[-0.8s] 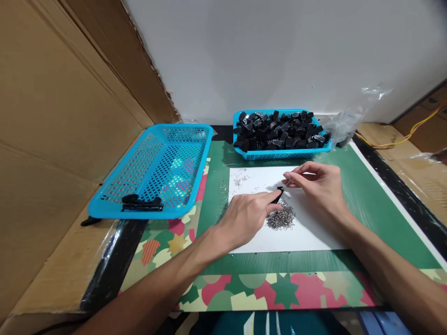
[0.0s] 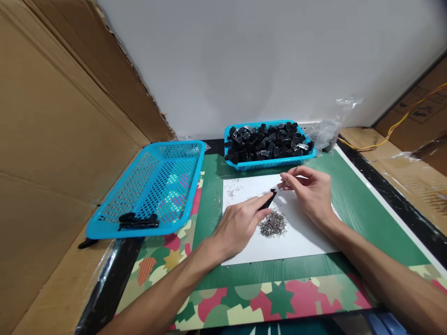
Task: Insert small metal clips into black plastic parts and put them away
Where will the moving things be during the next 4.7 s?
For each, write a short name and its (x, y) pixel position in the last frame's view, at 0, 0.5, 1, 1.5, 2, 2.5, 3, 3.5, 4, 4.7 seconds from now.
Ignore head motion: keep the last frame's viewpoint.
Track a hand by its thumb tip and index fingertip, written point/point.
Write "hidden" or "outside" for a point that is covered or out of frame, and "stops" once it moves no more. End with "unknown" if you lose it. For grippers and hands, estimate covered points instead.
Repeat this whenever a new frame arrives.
black plastic part: (268, 200) (268, 195) (263, 188) (287, 140) hidden hidden hidden hidden hidden hidden
black plastic part: (134, 219) (134, 219) (134, 219) (134, 219) (140, 227) (146, 236) (155, 201) (256, 203) (261, 203) (258, 201)
left hand: (270, 210)/(275, 193) (265, 208)/(269, 188) (255, 198)/(263, 181) (244, 200)/(258, 200) (143, 211)/(144, 215) (136, 250)/(135, 241) (160, 204)/(162, 205) (269, 192)/(267, 205) (276, 205)/(269, 213) (270, 201)/(267, 209)
right hand: (281, 174)/(286, 183) (281, 178)/(276, 182) (277, 184)/(273, 180) (284, 144)/(285, 138) (292, 195)/(282, 191) (280, 204)/(277, 208) (281, 203)/(282, 209) (282, 192)/(284, 198) (276, 203)/(277, 207) (274, 205)/(274, 208)

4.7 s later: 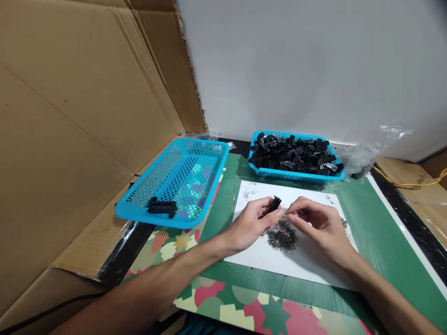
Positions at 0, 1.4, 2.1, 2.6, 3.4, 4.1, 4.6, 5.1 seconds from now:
black plastic part: (272, 207) (283, 205) (288, 210) (293, 209) (299, 206) (293, 210) (292, 208) (269, 182)
left hand: (288, 209)/(281, 217) (289, 210)/(295, 207) (289, 212)/(297, 213) (295, 226)/(294, 199) (295, 212)/(297, 205) (294, 213)/(295, 214) (293, 210)/(296, 209) (280, 182)/(275, 182)
right hand: (290, 215)/(288, 218) (292, 221)/(286, 225) (294, 218)/(287, 221) (298, 212)/(293, 218) (313, 195)/(308, 193) (298, 200)/(304, 207) (302, 197)/(304, 205) (295, 207)/(292, 209)

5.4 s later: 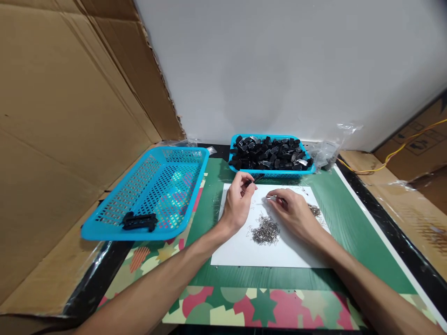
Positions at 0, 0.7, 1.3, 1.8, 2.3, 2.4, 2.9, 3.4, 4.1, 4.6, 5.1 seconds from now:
black plastic part: (247, 184) (252, 184) (258, 187) (265, 189) (264, 189) (264, 189) (269, 184) (272, 193) (268, 193) (269, 194) (274, 206)
small metal clip: hidden hidden hidden hidden hidden hidden (295, 201) (278, 205) (276, 202) (282, 197) (284, 200)
left hand: (255, 184)/(253, 182) (250, 186)/(250, 188) (256, 187)/(255, 189) (264, 193)/(263, 194) (264, 194)/(263, 194) (264, 194)/(263, 194) (268, 193)/(276, 191) (281, 202)/(276, 211) (280, 201)/(274, 208) (270, 204)/(271, 185) (275, 213)/(278, 204)
right hand: (269, 200)/(266, 201) (295, 190)/(298, 196) (297, 196)/(302, 202) (293, 197)/(296, 202) (294, 203)/(296, 205) (294, 204)/(296, 207) (293, 202)/(297, 205) (277, 203)/(279, 206) (278, 203)/(277, 205) (283, 199)/(284, 202) (285, 200)/(287, 206)

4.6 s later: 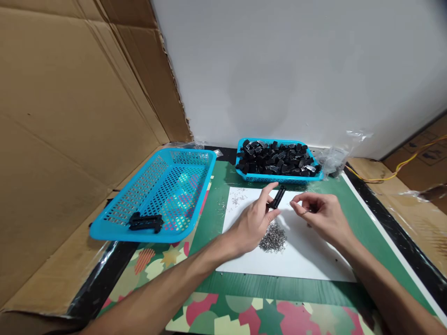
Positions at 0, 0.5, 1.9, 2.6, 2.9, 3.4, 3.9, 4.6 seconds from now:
black plastic part: (277, 199) (281, 212) (284, 213) (285, 213) (285, 213) (282, 208) (283, 212) (254, 196)
left hand: (278, 209)/(279, 190) (282, 219)/(286, 210) (286, 222)/(289, 211) (285, 222)/(290, 213) (286, 221)/(291, 214) (283, 213)/(288, 207) (287, 220)/(290, 210) (264, 192)/(270, 194)
right hand: (291, 205)/(292, 208) (293, 206)/(295, 212) (308, 192)/(300, 192) (293, 197)/(297, 204) (295, 199)/(298, 206) (295, 194)/(294, 200) (295, 197)/(297, 203) (293, 195)/(291, 200)

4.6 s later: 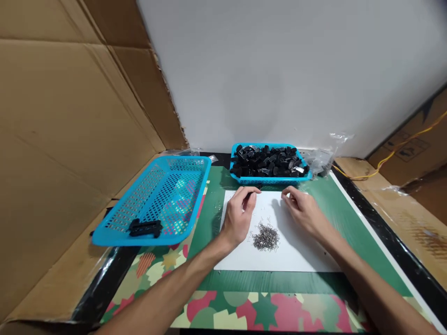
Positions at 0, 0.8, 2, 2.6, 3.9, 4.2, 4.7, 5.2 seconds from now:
black plastic part: (247, 197) (246, 191) (267, 200) (274, 209) stops
left hand: (256, 193)/(262, 195) (254, 193)/(258, 197) (270, 208)/(275, 203) (272, 212)/(279, 209) (274, 214)/(280, 210) (275, 215)/(280, 209) (275, 215)/(281, 210) (273, 212)/(281, 207)
right hand: (285, 195)/(283, 199) (262, 201)/(265, 205) (277, 194)/(280, 200) (279, 203)/(283, 211) (285, 194)/(283, 202) (287, 190)/(284, 194) (278, 193)/(280, 199) (279, 195)/(280, 201)

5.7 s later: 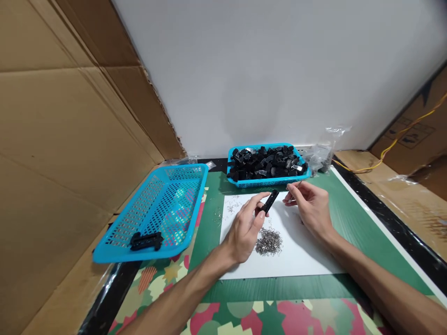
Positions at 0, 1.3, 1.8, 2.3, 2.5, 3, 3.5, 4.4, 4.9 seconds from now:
black plastic part: (147, 239) (147, 239) (147, 239) (147, 244) (160, 212) (253, 202) (253, 203) (252, 214) (255, 208)
left hand: (265, 212)/(269, 195) (273, 153)/(265, 154) (168, 224)/(162, 222) (163, 238)/(153, 232) (172, 206)/(167, 207) (260, 198)/(261, 201) (259, 209)/(258, 194) (266, 215)/(267, 222) (262, 217)/(273, 210)
right hand: (288, 184)/(287, 194) (269, 211)/(272, 219) (280, 210)/(274, 216) (282, 205)/(281, 211) (277, 214)/(276, 216) (274, 219)/(273, 222) (276, 214)/(278, 220) (272, 214)/(271, 217) (276, 214)/(275, 217)

